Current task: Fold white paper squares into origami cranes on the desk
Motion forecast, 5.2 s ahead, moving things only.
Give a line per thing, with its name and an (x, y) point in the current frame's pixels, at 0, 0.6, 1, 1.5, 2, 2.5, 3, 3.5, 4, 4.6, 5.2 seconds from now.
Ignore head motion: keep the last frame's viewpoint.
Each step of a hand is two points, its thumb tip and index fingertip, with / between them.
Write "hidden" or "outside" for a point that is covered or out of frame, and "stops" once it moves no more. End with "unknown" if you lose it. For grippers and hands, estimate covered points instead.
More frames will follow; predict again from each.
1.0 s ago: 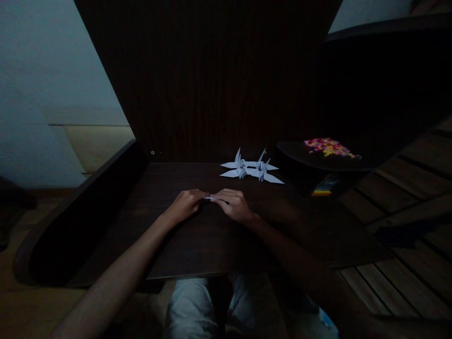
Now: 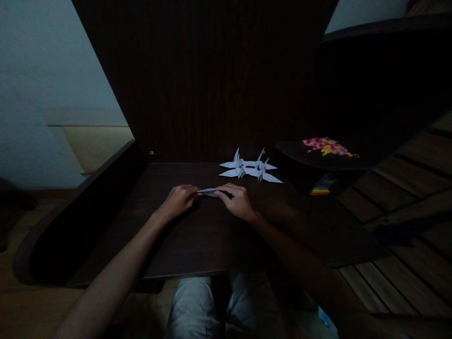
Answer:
white origami paper square: (207, 192) (209, 188) (208, 194) (212, 200) (209, 208) (204, 192) (203, 200) (210, 200) (212, 201) (211, 192) (204, 183)
left hand: (198, 194)/(200, 197) (204, 195)/(202, 205) (204, 203)/(202, 208) (211, 212)/(206, 220) (214, 206)/(212, 214) (206, 190)/(207, 197) (206, 198)/(203, 203) (210, 197)/(205, 210) (210, 197)/(205, 207) (207, 190)/(206, 199) (202, 183)/(204, 189)
right hand: (216, 192)/(212, 192) (220, 189)/(218, 192) (218, 192)/(218, 195) (216, 193)/(219, 199) (213, 196)/(215, 202) (219, 185)/(219, 189) (217, 190)/(219, 201) (213, 192)/(215, 201) (211, 194)/(212, 204) (210, 197)/(212, 209) (210, 196)/(216, 205)

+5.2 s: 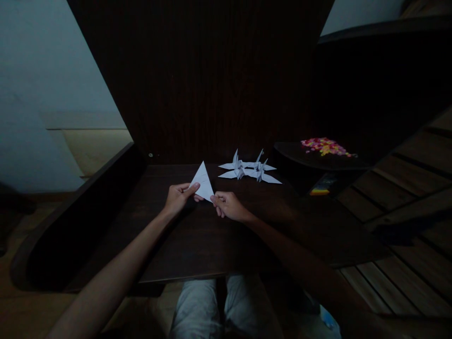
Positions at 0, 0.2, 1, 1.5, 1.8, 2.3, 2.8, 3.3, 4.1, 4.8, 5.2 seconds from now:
white origami paper square: (203, 185) (204, 184) (211, 205) (208, 192) (204, 192) (202, 193) (199, 192) (212, 183) (204, 199) (198, 200) (205, 202)
left hand: (201, 185)/(203, 190) (201, 185)/(200, 178) (203, 205)/(213, 194) (203, 193)/(205, 194) (201, 186)/(199, 192) (200, 185)/(196, 192) (195, 182)/(196, 190) (200, 187)/(199, 195) (196, 190)/(195, 191) (202, 195)/(191, 198) (204, 196)/(197, 201)
right hand: (209, 198)/(215, 207) (211, 194)/(215, 205) (219, 190)/(221, 188) (224, 186)/(225, 191) (222, 187)/(220, 185) (216, 196)/(215, 190) (214, 193)/(212, 191) (225, 182)/(229, 186) (213, 195)/(222, 187) (217, 194)/(207, 185) (210, 194)/(208, 195)

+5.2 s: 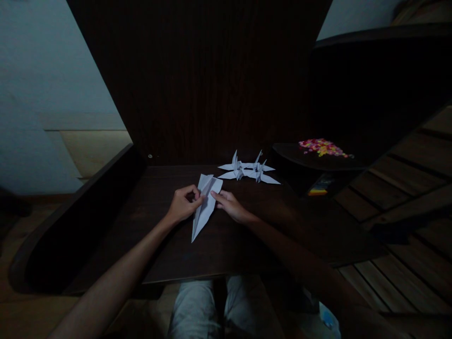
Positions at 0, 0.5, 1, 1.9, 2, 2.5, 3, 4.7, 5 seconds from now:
white origami paper square: (205, 202) (199, 183) (207, 177) (213, 181) (213, 180) (215, 180) (195, 173) (208, 200) (209, 203)
left hand: (204, 197)/(197, 201) (180, 178)/(175, 173) (174, 183)/(180, 170) (202, 200)/(207, 179) (203, 201)/(208, 179) (203, 200)/(208, 180) (181, 176)/(182, 175) (202, 222)/(207, 191) (204, 201)/(206, 188)
right hand: (210, 194)/(208, 196) (223, 185)/(221, 186) (231, 178)/(230, 178) (232, 179)/(224, 176) (233, 179)/(224, 176) (236, 179)/(227, 175) (222, 184)/(220, 194) (211, 222)/(208, 208) (209, 204)/(216, 214)

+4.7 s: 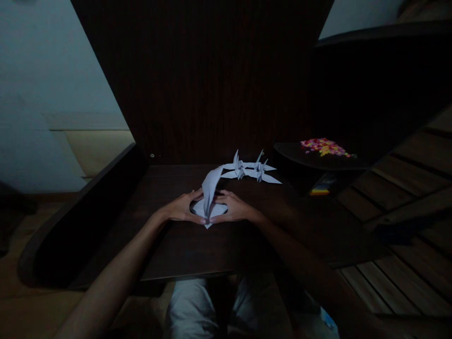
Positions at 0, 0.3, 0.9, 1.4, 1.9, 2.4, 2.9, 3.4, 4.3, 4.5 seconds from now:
left hand: (203, 220)/(208, 190) (205, 200)/(207, 187) (203, 206)/(205, 183) (207, 206)/(206, 185) (207, 205)/(207, 187) (202, 204)/(206, 185) (190, 207)/(208, 193) (198, 214)/(206, 199) (205, 207)/(204, 191) (204, 203)/(200, 188)
right hand: (212, 221)/(209, 207) (211, 203)/(217, 213) (214, 204)/(215, 202) (214, 199)/(215, 203) (219, 201)/(219, 204) (218, 204)/(220, 206) (219, 205)/(210, 198) (217, 209)/(212, 201) (215, 205)/(215, 207) (213, 209)/(213, 208)

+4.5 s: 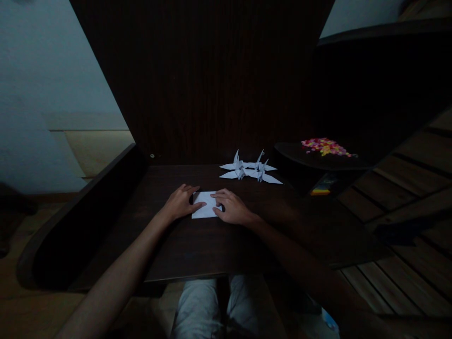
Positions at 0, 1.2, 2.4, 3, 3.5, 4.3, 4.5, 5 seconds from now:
left hand: (204, 204)/(201, 188) (201, 199)/(201, 180) (197, 198)/(201, 188) (204, 209)/(210, 200) (206, 213)/(210, 201) (209, 212)/(211, 204) (210, 214)/(212, 204) (209, 210)/(214, 203)
right hand: (214, 209)/(214, 209) (213, 211)/(205, 203) (215, 211)/(202, 202) (217, 209)/(210, 192) (223, 216)/(210, 202) (217, 200)/(216, 200) (221, 198)/(218, 202) (218, 201)/(218, 199)

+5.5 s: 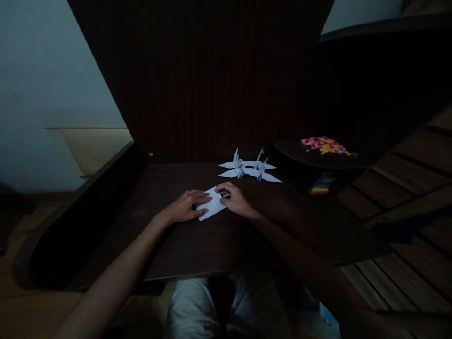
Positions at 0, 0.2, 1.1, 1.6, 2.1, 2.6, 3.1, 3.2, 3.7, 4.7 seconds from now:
white origami paper square: (211, 204) (211, 203) (206, 198) (208, 196) (209, 203) (209, 207) (210, 204) (213, 202) (214, 196) (213, 189)
left hand: (207, 212)/(212, 200) (205, 209)/(212, 200) (207, 207)/(213, 192) (207, 198)/(206, 204) (207, 198)/(208, 198) (206, 197)/(209, 191) (200, 203)/(209, 195) (198, 204)/(209, 195) (207, 202)/(209, 194) (206, 197)/(206, 193)

